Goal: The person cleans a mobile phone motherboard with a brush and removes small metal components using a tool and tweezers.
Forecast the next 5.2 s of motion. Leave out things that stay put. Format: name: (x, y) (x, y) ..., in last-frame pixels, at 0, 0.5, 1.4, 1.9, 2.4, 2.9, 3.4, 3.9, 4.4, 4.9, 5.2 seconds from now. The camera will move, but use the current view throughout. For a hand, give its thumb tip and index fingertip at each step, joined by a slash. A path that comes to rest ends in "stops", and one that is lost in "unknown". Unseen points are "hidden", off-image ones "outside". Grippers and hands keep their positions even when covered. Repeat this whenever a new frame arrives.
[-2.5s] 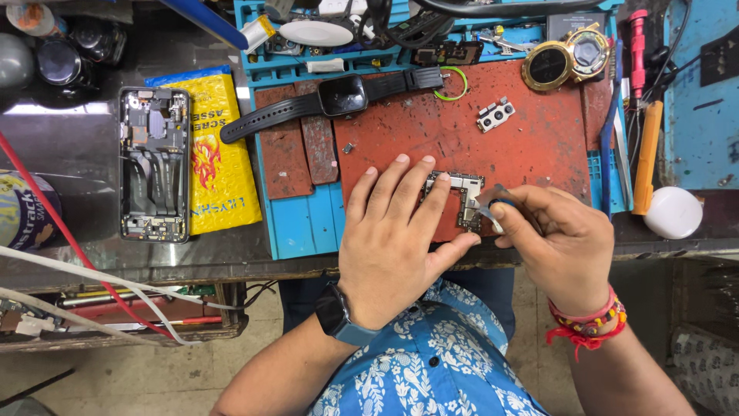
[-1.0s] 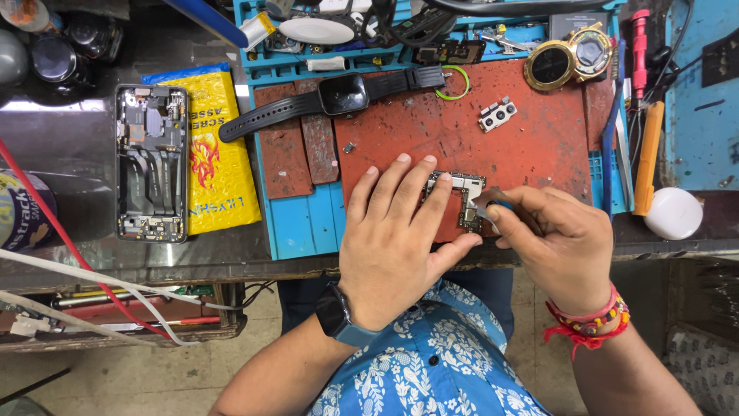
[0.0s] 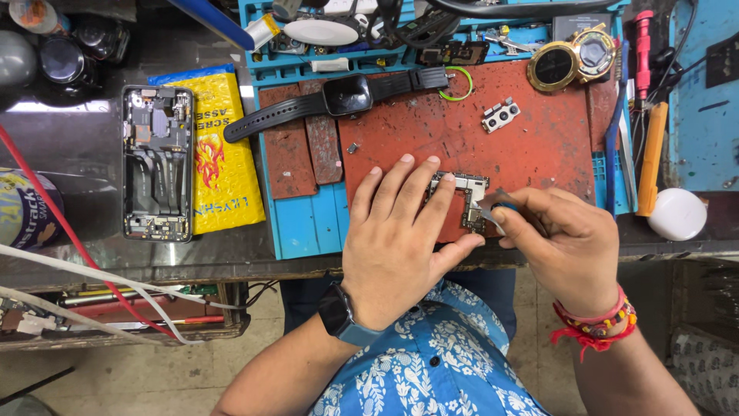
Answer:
thin metal pry tool with blue sticker: (500, 205) (500, 202) (495, 196) (494, 199) (496, 198) (516, 186) (521, 171) stops
left hand: (477, 243)/(446, 179) (476, 242)/(446, 179) (476, 242)/(446, 179) (475, 243)/(446, 180) (477, 243)/(446, 180) (476, 243)/(462, 177) (474, 241)/(454, 185) stops
right hand: (501, 213)/(502, 200) (499, 213)/(499, 200) (499, 207)/(496, 194) (497, 211)/(492, 196) (502, 210)/(500, 193) (521, 192)/(532, 154) (525, 200)/(530, 187) (483, 225)/(481, 215) (477, 223)/(488, 216) (481, 223)/(491, 212) (502, 212)/(503, 198)

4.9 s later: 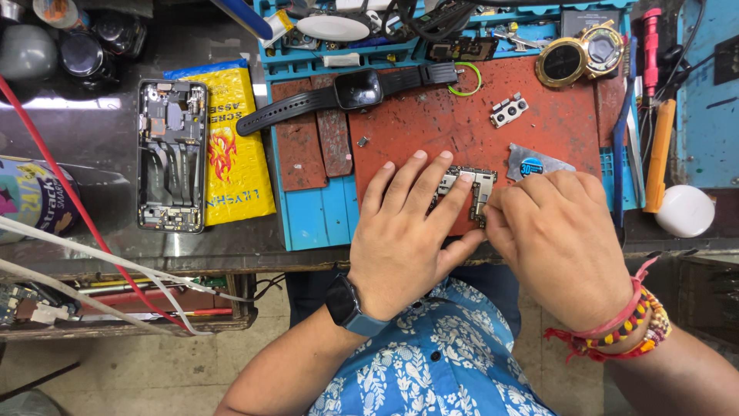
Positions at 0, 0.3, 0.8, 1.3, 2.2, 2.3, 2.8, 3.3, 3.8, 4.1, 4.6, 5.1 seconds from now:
thin metal pry tool with blue sticker: (535, 164) (535, 164) (535, 164) (535, 164) (535, 164) (535, 164) (535, 164) (535, 164) (535, 164) (532, 168) (532, 193) (510, 189)
right hand: (490, 218)/(500, 208) (511, 208)/(513, 194) (491, 219)/(498, 207) (490, 222)/(501, 210) (503, 229)/(497, 205) (502, 230)/(496, 208) (498, 229)/(496, 208) (525, 234)/(524, 214) (537, 214)/(559, 201) (528, 194)/(542, 151) (530, 209)/(524, 189) (510, 209)/(506, 184)

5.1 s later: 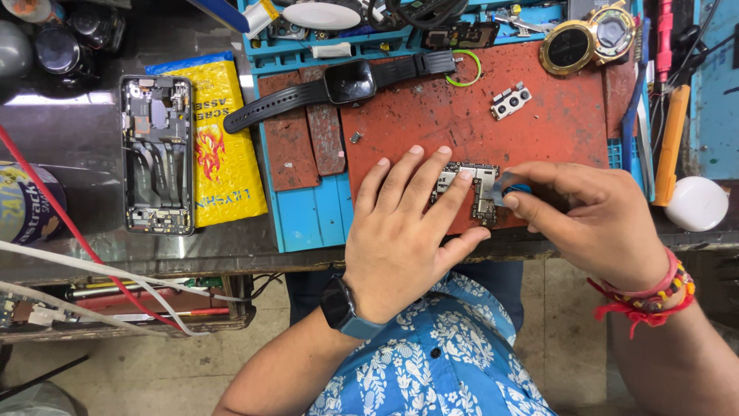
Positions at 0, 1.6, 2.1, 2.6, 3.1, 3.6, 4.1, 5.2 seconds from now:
thin metal pry tool with blue sticker: (513, 188) (507, 194) (507, 195) (507, 197) (506, 195) (502, 199) (506, 201) (504, 191)
right hand: (514, 204)/(510, 177) (510, 207)/(503, 187) (511, 208)/(505, 190) (512, 208)/(507, 191) (507, 208)/(502, 188) (510, 213)/(504, 195) (513, 213)/(504, 196) (505, 203)/(504, 184)

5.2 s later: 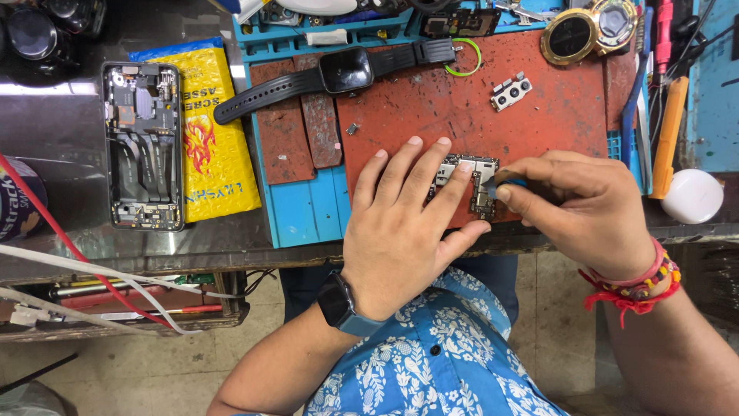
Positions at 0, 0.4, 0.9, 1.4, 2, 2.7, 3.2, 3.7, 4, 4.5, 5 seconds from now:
right hand: (505, 195)/(504, 176) (504, 198)/(497, 176) (505, 199)/(496, 180) (505, 196)/(491, 177) (503, 195)/(489, 177) (513, 191)/(502, 171) (515, 203)/(518, 172) (508, 191)/(511, 166) (510, 190)/(513, 167) (508, 191)/(512, 172) (506, 194)/(508, 172)

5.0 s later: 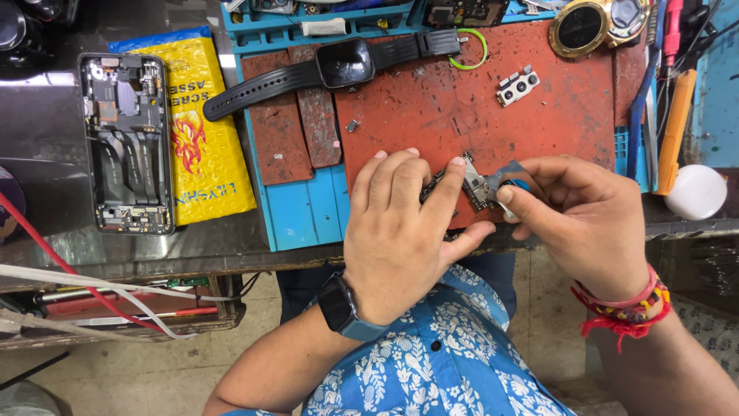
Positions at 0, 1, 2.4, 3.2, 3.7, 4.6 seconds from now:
thin metal pry tool with blue sticker: (513, 186) (524, 185) (538, 157) (522, 158) (522, 160) (490, 188)
left hand: (485, 231)/(455, 165) (484, 231)/(455, 165) (483, 254)/(476, 182) (485, 244)/(469, 186) stops
right hand: (509, 193)/(511, 170) (520, 191)/(527, 169) (535, 163)/(538, 148) (518, 165)/(519, 139) (520, 170)/(523, 143) (514, 202)/(501, 181)

